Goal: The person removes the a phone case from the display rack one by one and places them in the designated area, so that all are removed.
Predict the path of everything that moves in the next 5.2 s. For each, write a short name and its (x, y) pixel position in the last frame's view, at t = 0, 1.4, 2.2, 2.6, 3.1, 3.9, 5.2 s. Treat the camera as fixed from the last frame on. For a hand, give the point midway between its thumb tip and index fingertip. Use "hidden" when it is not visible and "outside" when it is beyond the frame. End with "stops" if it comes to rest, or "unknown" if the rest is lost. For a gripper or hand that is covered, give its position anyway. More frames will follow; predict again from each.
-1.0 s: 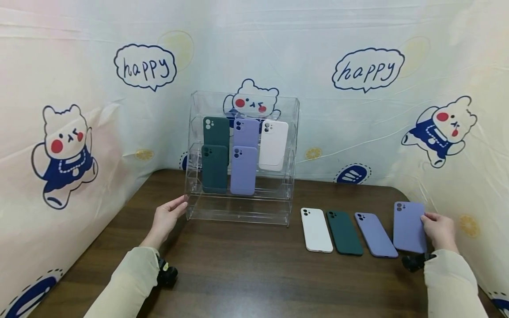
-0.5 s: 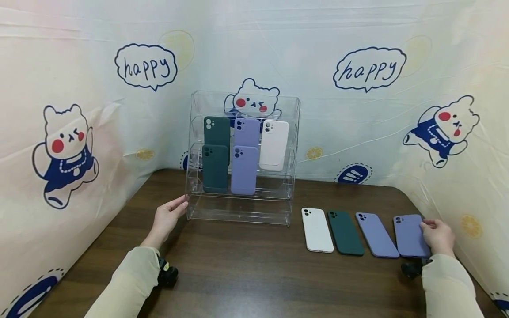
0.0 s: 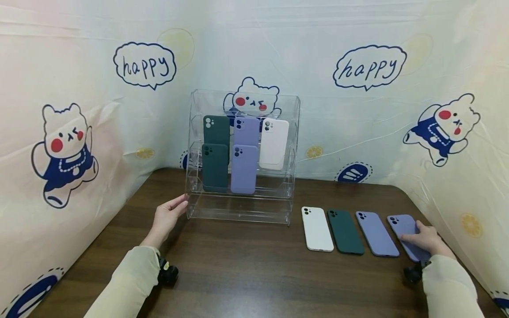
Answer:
purple phone case: (244, 170) (244, 170) (244, 170) (244, 170) (244, 170) (240, 169) (251, 156)
right hand: (404, 228) (383, 187) (309, 150) (273, 154) (251, 164) (243, 168) (254, 158)

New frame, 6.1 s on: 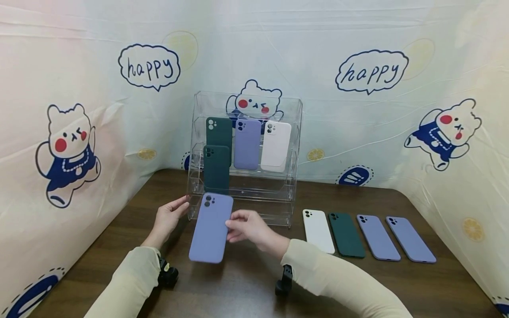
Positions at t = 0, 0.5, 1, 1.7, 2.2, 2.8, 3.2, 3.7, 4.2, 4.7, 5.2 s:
purple phone case: (211, 228) (204, 257) (203, 264) stops
dark green phone case: (216, 169) (216, 169) (216, 169) (216, 169) (216, 169) (216, 169) (216, 169) (216, 170) (216, 172) (222, 163) (228, 181)
right hand: (218, 225) (211, 252) (210, 257) (211, 255) (216, 216) (228, 165) (221, 162) (217, 162) (218, 165) (225, 160) (234, 176)

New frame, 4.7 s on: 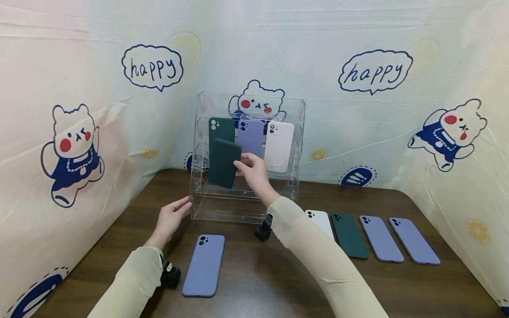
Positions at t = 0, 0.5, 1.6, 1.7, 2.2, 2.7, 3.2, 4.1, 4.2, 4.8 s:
dark green phone case: (224, 163) (231, 181) (239, 263) (239, 264) stops
right hand: (228, 160) (237, 176) (243, 243) (244, 244) (243, 244) (244, 246) (246, 232) (284, 139) (285, 138) (282, 135)

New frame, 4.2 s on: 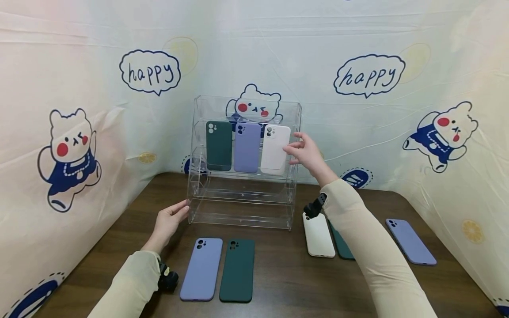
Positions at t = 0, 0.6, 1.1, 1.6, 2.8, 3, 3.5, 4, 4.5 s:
white phone case: (275, 150) (275, 150) (274, 151) (278, 138) (273, 246) (274, 257) (274, 270) stops
right hand: (282, 140) (278, 138) (278, 141) (282, 132) (276, 230) (276, 242) (276, 253) stops

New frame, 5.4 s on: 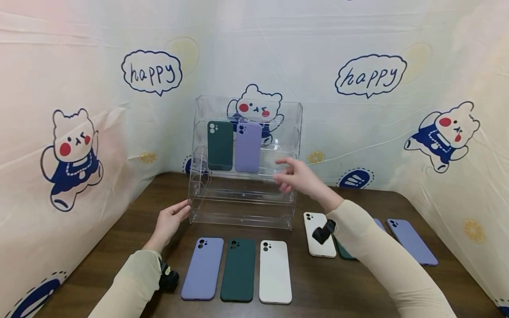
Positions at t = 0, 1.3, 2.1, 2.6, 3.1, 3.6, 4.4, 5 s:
purple phone case: (249, 148) (248, 148) (249, 146) (260, 141) (270, 174) (283, 220) (316, 284) (315, 290)
right hand: (266, 169) (253, 135) (253, 138) (264, 135) (277, 166) (289, 199) (311, 258) (311, 268)

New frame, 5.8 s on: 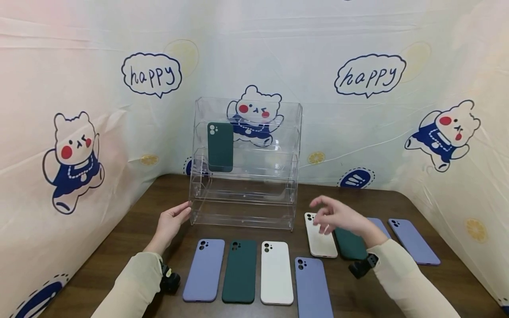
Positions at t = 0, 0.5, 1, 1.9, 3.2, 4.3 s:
dark green phone case: (220, 147) (220, 147) (220, 147) (220, 147) (252, 161) (336, 262)
right hand: (305, 213) (280, 155) (243, 137) (224, 145) (256, 164) (344, 257)

